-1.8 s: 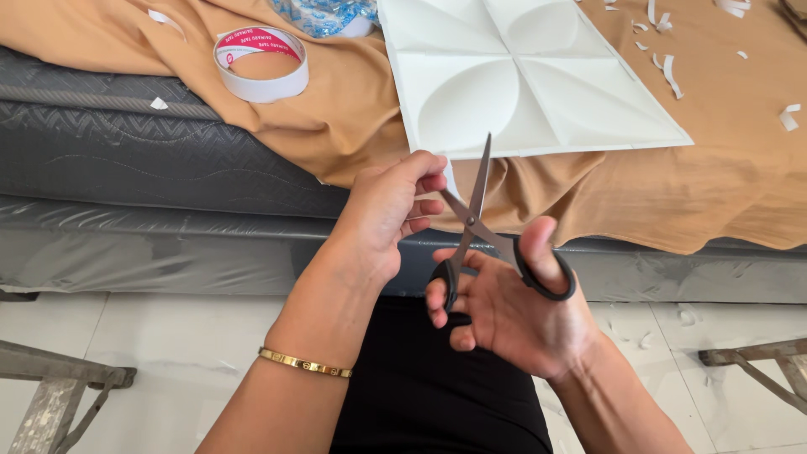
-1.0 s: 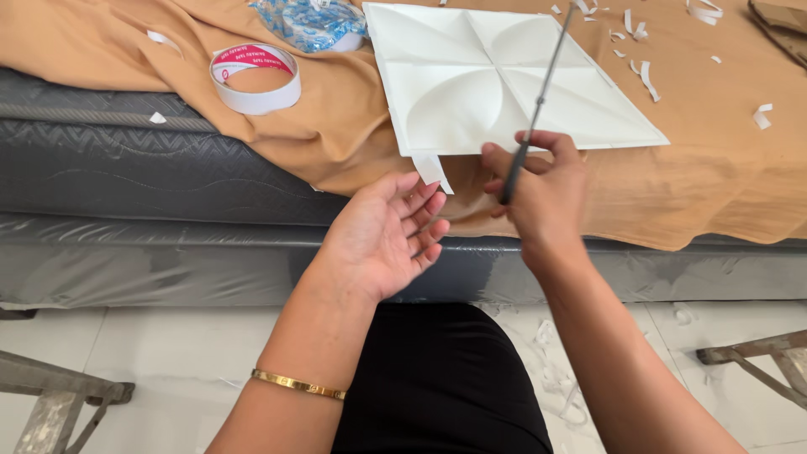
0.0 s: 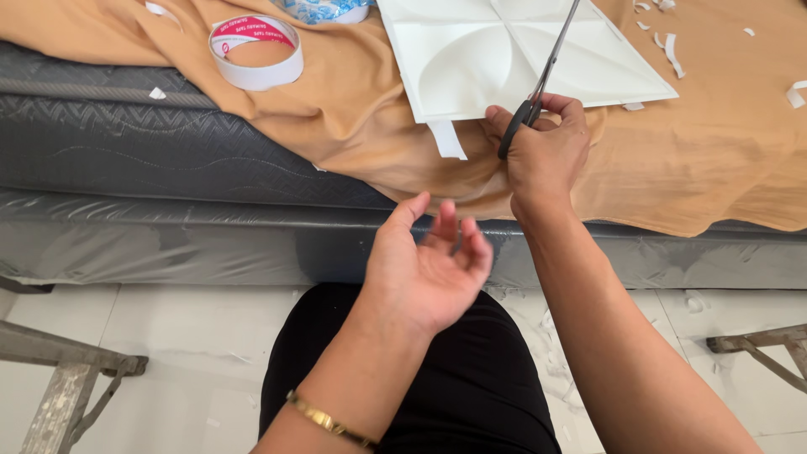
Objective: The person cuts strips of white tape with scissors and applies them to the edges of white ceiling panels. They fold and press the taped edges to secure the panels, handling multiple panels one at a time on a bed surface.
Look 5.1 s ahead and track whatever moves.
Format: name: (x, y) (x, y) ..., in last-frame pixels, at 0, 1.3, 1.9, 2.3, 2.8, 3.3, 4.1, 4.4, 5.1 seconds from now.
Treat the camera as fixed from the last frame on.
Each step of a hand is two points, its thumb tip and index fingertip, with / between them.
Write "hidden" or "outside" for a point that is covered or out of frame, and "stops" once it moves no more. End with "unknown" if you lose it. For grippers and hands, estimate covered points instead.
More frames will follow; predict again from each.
black-handled scissors: (540, 91) (484, 188) (468, 169) (469, 172) (470, 178) (470, 187) (480, 175) (448, 209) (571, 110)
left hand: (422, 193)/(435, 205) (447, 144)/(451, 168) (447, 147)/(452, 170) (446, 150)/(452, 173) (444, 149)/(449, 168) (444, 161)/(445, 175) (429, 113)/(423, 128) (425, 106)/(426, 122) (440, 133)/(441, 149)
right hand: (491, 108)/(530, 100) (518, 181)/(476, 239) (492, 156)/(469, 218) (486, 167)/(470, 220) (471, 183)/(465, 223) (480, 188)/(462, 230) (549, 148)/(455, 230) (519, 180)/(420, 260) (672, 71)/(605, 163)

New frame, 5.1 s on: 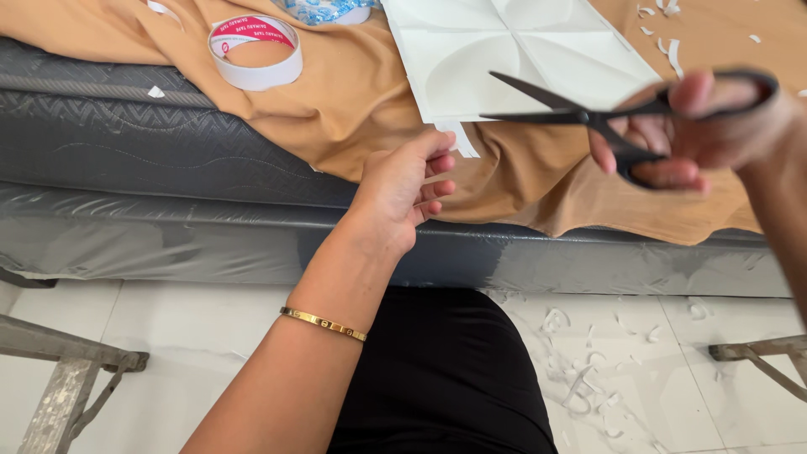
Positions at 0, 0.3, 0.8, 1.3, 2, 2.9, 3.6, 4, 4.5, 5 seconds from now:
black-handled scissors: (588, 117) (551, 94) (502, 90) (478, 98) (456, 62) (712, 115) (740, 128) stops
white tape strip: (445, 130) (441, 122) (430, 121) (415, 126) (376, 112) (532, 126) (572, 176) (538, 202) (575, 189) (641, 168)
left hand: (447, 137)/(447, 153) (445, 129)/(446, 144) (436, 123)/(437, 143) (416, 127)/(417, 144) (367, 111)/(376, 120) (547, 147)/(528, 156) (583, 194)/(551, 183) (523, 211)/(521, 209) (477, 183)/(466, 204) (488, 169)/(491, 169)
right hand: (701, 82)/(619, 174) (626, 40)/(591, 133) (553, 56)/(547, 109) (530, 84)/(521, 127) (501, 43)/(484, 116) (699, 125)/(729, 141) (600, 147)/(592, 147) (554, 195)/(562, 191) (611, 187)/(610, 182) (685, 184)/(675, 175)

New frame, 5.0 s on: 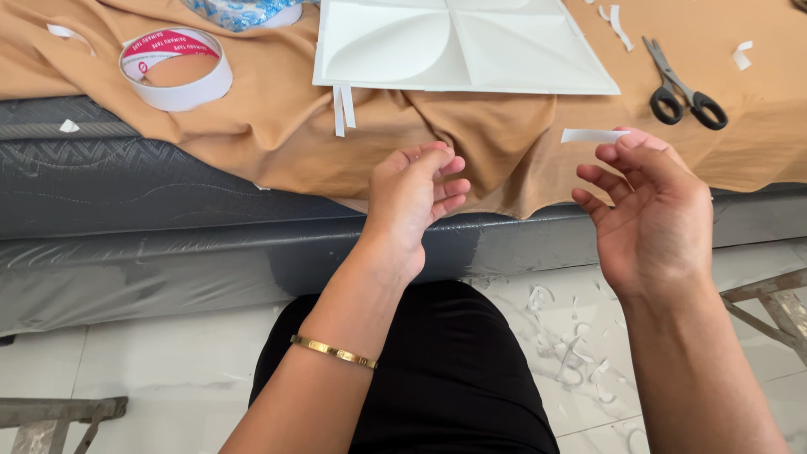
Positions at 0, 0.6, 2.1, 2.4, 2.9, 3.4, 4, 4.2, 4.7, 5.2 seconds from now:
white embossed ceiling panel: (450, 15) (450, 15) (458, 56) (443, 36) (462, 2) (465, 17) (464, 26) stops
white tape strip: (593, 135) (568, 95) outside outside (604, 11) (500, 92) (449, 111) stops
left hand: (442, 150)/(447, 150) (344, 104)/(343, 122) (360, 86)/(343, 63) outside (385, 42)/(355, 25) (416, 106)/(418, 119) (418, 113)/(424, 123) (425, 110)/(425, 120) (434, 104)/(424, 116) (429, 105)/(422, 114)
right hand: (635, 147)/(625, 138) (611, 103)/(600, 108) (497, 30)/outside (525, 26)/outside (585, 43)/(618, 22) (525, 83)/(516, 90) (474, 103)/(473, 114) (473, 103)/(470, 116) (474, 102)/(464, 115) (471, 111)/(461, 116)

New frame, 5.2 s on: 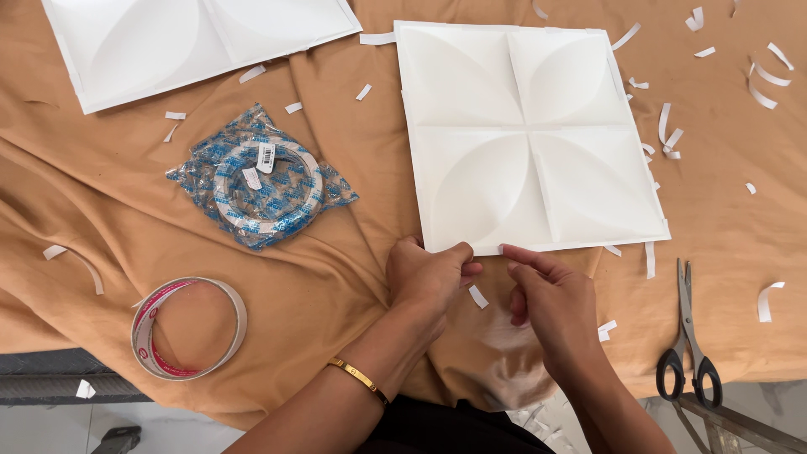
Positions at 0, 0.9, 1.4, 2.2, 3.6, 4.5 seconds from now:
right hand: (514, 265)/(500, 252) (486, 310)/(514, 252) (503, 288)/(504, 248) (491, 215)/(495, 225) (463, 228)/(479, 209) (473, 247)/(486, 255)

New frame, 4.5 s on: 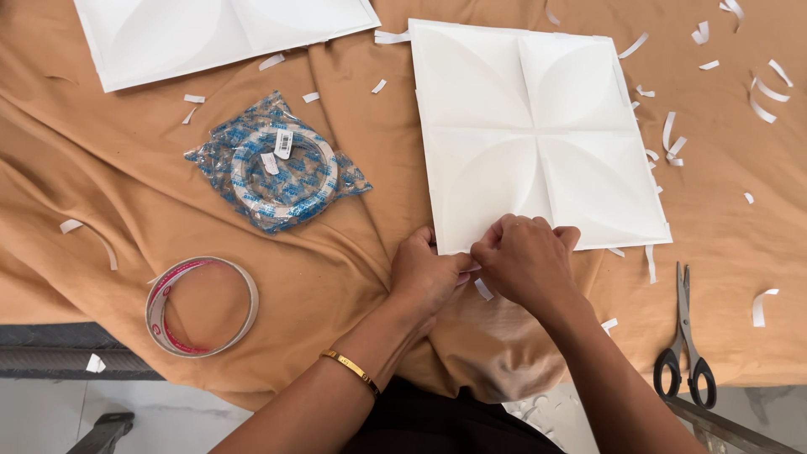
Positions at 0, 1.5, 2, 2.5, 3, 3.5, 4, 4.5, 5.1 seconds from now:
black-handled scissors: (682, 332) (682, 332) (682, 332) (706, 356) outside (527, 404) (503, 384) (497, 357) (498, 359)
white embossed ceiling panel: (536, 131) (672, 78) (529, 149) (524, 180) (541, 194) stops
white tape strip: hidden outside outside (388, 275) (389, 279) (385, 264) (384, 260) (383, 269) (378, 288)
left hand: (476, 257)/(462, 239) (414, 108)/(416, 105) (374, 210)/(399, 235) (378, 258)/(390, 259) (390, 273)/(388, 281) (391, 265)/(390, 279) (387, 265)/(391, 277) (384, 263)/(387, 278) (383, 280)/(391, 294)
right hand: (479, 249)/(491, 257) (637, 236)/(645, 210) (634, 221)/(622, 205) (687, 335)/(714, 332) (757, 329)/(691, 314) (549, 250)/(500, 272) (520, 270)/(482, 286) (504, 287)/(479, 286) (522, 279)/(484, 300)

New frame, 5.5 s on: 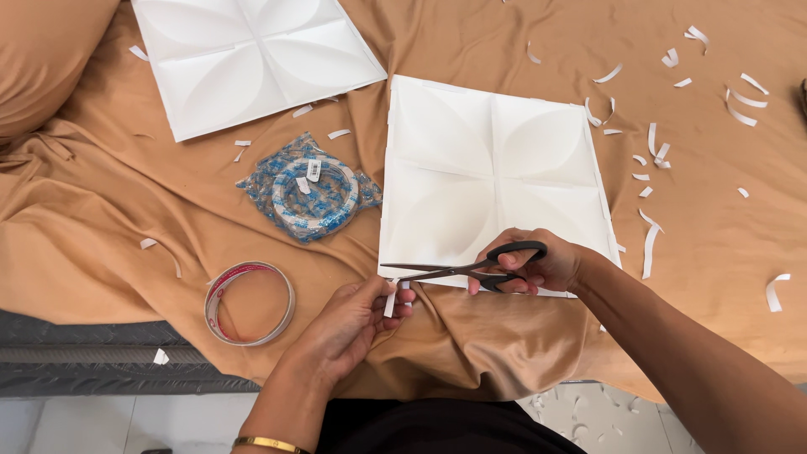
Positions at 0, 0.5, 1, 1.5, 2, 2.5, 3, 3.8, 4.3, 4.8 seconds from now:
black-handled scissors: (460, 270) (457, 259) (506, 344) (663, 257) (655, 241) stops
white tape strip: (390, 299) (383, 295) (382, 214) (517, 273) (534, 297) (553, 254) (504, 260) (505, 252) (503, 255) hidden
left hand: (390, 283)/(407, 290) (377, 281)/(388, 295) (376, 219)/(384, 224) (504, 264)/(516, 265) (526, 295)/(536, 286) (496, 285)/(505, 291) (493, 278)/(495, 281) (507, 259)/(501, 274) (504, 259)/(503, 272) (506, 255)/(508, 271)
right hand: (504, 256)/(480, 284) (494, 247)/(472, 290) (554, 379)/(535, 339) (666, 296)/(703, 272) (549, 276)/(546, 272) (568, 243)/(562, 243) (512, 237)/(513, 242) (508, 237)/(512, 240) (499, 247)/(506, 236) (515, 261)/(513, 241)

